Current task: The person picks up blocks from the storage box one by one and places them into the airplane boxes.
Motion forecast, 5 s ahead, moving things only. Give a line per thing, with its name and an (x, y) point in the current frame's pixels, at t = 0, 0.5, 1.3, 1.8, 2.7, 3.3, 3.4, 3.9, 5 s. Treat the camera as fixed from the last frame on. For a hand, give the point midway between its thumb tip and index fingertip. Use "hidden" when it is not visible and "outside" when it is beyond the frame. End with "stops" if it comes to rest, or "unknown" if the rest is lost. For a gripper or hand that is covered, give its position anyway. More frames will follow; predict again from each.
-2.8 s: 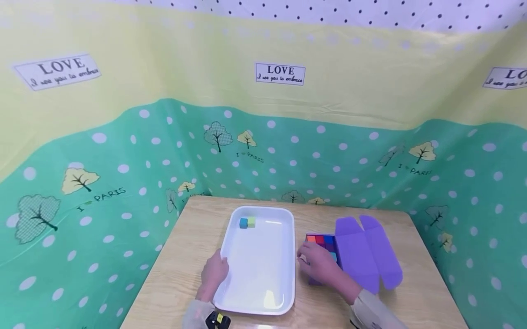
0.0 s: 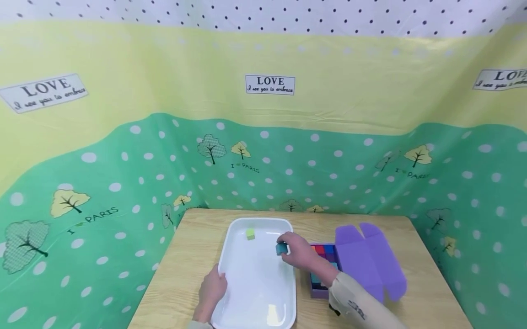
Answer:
teal block: (282, 249) (324, 261) (328, 274) (326, 275) (325, 279) hidden hidden hidden hidden
right hand: (277, 252) (318, 263) (324, 276) (320, 279) (321, 283) (289, 269) (279, 268) (251, 253) (245, 251)

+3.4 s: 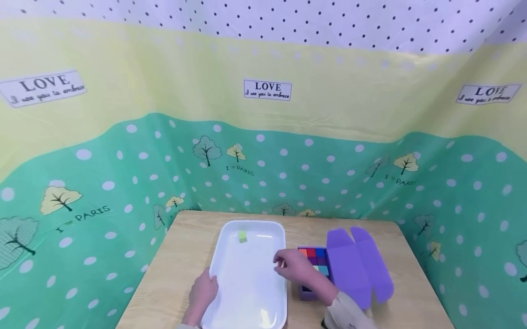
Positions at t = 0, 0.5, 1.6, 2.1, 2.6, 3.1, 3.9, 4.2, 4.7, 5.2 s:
light green block: (243, 237) (243, 237) (240, 244) (251, 249) (279, 257) (313, 267) (330, 278) (329, 281) (326, 280) hidden
right hand: (271, 269) (244, 254) (238, 253) (247, 252) (272, 262) (307, 271) (327, 281) (327, 284) (321, 285) unknown

